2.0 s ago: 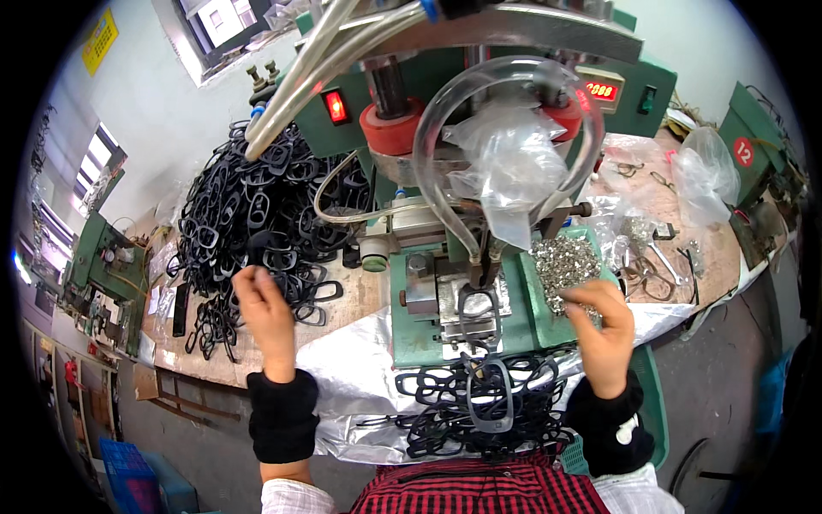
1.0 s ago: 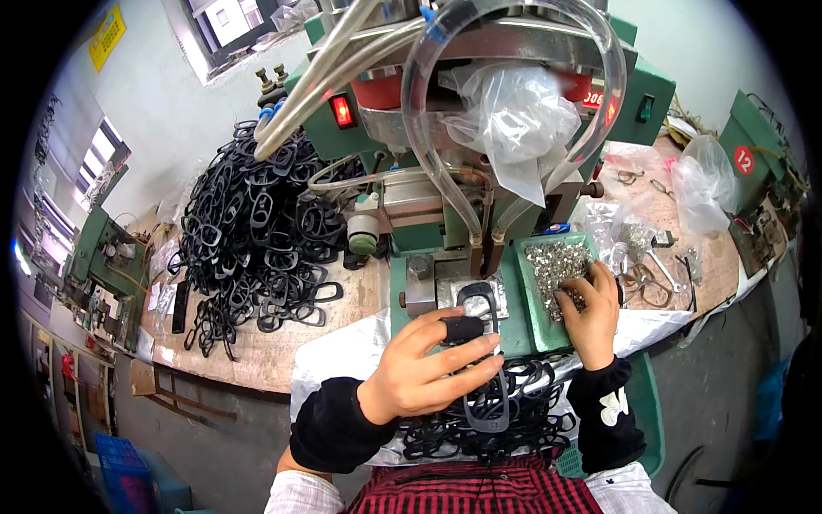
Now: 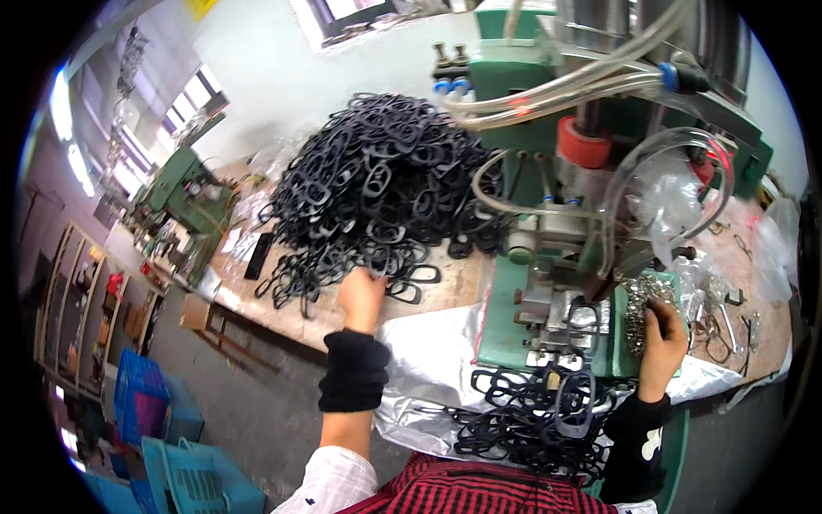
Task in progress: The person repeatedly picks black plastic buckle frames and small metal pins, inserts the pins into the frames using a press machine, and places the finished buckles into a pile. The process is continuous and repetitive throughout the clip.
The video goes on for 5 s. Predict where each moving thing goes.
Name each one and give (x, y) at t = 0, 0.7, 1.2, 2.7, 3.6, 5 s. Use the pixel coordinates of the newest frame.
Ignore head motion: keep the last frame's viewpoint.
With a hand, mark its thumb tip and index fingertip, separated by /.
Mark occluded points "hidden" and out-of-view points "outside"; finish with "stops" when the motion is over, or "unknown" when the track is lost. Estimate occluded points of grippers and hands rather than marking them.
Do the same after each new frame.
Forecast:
black plastic frame: (372, 272) (432, 295) (543, 361) (569, 376) hidden hidden
black plastic frame: hidden hidden hidden (357, 236) (508, 442) (568, 372)
left hand: (382, 278)/(371, 283) (422, 275)/(422, 272) (549, 383)/(568, 374) (374, 226)/(370, 238) (530, 368)/(541, 404) (425, 293)/(439, 279)
right hand: (652, 318)/(655, 308) (597, 305)/(621, 276) (618, 323)/(625, 292) (675, 362)/(678, 355) (610, 325)/(620, 287) (661, 333)/(664, 327)

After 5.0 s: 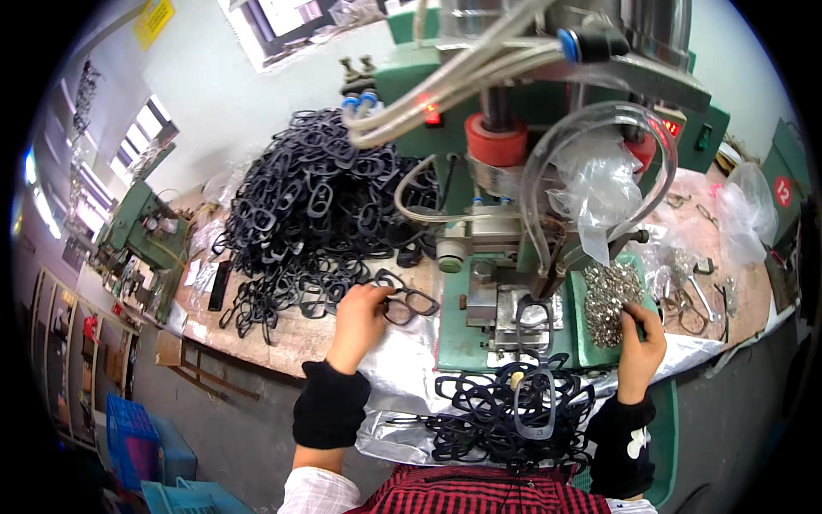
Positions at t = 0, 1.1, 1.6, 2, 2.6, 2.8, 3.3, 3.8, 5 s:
black plastic frame: (385, 306) (536, 395) (535, 365) (537, 365) (537, 365) (537, 365) (537, 365) hidden hidden
black plastic frame: (407, 293) (407, 293) (407, 293) (407, 293) (372, 263) (399, 281) (396, 357) (537, 362) (539, 368)
left hand: (379, 304)/(390, 288) (529, 346)/(538, 371) (537, 346)/(548, 375) (368, 266)/(364, 264) (373, 258)/(376, 251) (386, 269)/(394, 267) (374, 377)/(367, 347) (528, 377)/(548, 366) (370, 252)/(368, 260)
right hand: (627, 316)/(629, 309) (582, 316)/(587, 283) (592, 303)/(595, 293) (622, 297)/(624, 288) (618, 339)/(621, 326) (559, 293)/(577, 263) (545, 303)/(567, 260) (611, 311)/(616, 304) (626, 340)/(632, 330)

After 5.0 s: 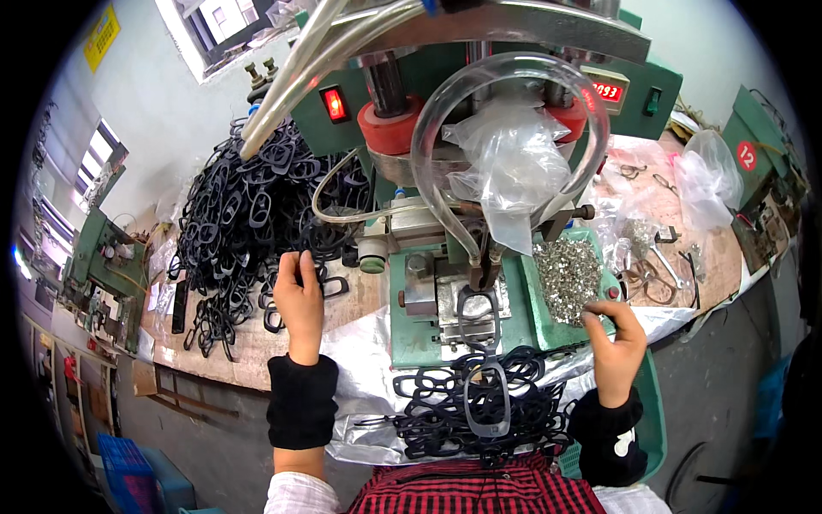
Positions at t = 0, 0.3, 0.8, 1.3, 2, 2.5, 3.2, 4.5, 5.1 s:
black plastic frame: (299, 267) (340, 287) (414, 358) (492, 356) (480, 358) (480, 358) hidden hidden hidden
black plastic frame: hidden hidden hidden hidden (274, 289) (296, 258) (444, 370) (481, 361) (481, 361)
black plastic frame: hidden hidden hidden hidden hidden hidden hidden (270, 286) (290, 253)
left hand: (310, 256)/(310, 265) (333, 278)/(338, 275) (411, 417)/(412, 397) (489, 371)/(501, 357) (280, 289)/(271, 289) (305, 254)/(308, 258) (439, 382)/(452, 371) (273, 282)/(272, 286) (286, 246)/(292, 251)
right hand: (587, 318)/(592, 308) (494, 283)/(513, 247) (502, 304)/(511, 257) (580, 283)/(583, 278) (570, 276)/(573, 265) (534, 296)/(537, 278) (499, 303)/(505, 264) (598, 309)/(602, 299) (509, 278)/(531, 238)

